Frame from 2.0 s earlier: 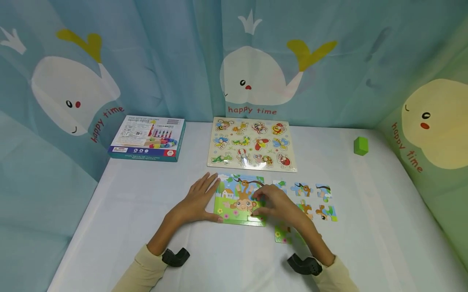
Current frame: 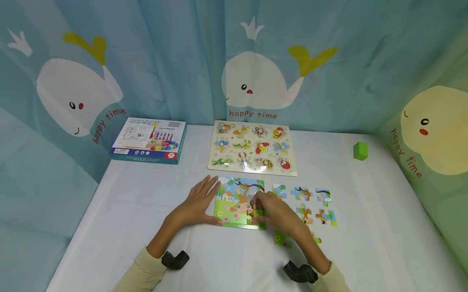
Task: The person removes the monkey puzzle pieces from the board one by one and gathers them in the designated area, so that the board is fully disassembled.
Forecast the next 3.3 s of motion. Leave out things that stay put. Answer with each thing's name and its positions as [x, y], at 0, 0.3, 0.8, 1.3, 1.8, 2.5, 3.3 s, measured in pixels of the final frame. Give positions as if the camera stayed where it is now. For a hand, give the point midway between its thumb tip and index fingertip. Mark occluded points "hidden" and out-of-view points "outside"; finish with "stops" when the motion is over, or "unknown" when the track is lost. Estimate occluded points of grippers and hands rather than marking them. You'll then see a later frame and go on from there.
green and orange monkey corner jigsaw piece: [255, 216] [255, 216] [254, 215] [283, 206] [325, 222] [333, 240] [333, 240]
right hand: [261, 215] [263, 212] [268, 213] [293, 199] [336, 216] [347, 236] [349, 236]

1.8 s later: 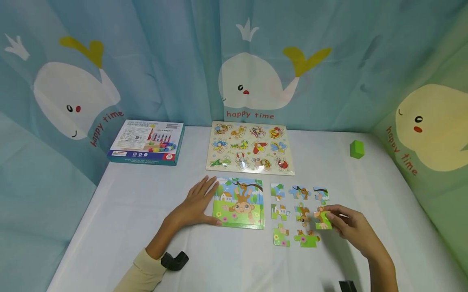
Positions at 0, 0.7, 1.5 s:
green and orange monkey corner jigsaw piece: [322, 220] [332, 238] [332, 238]
right hand: [333, 214] [345, 233] [347, 234]

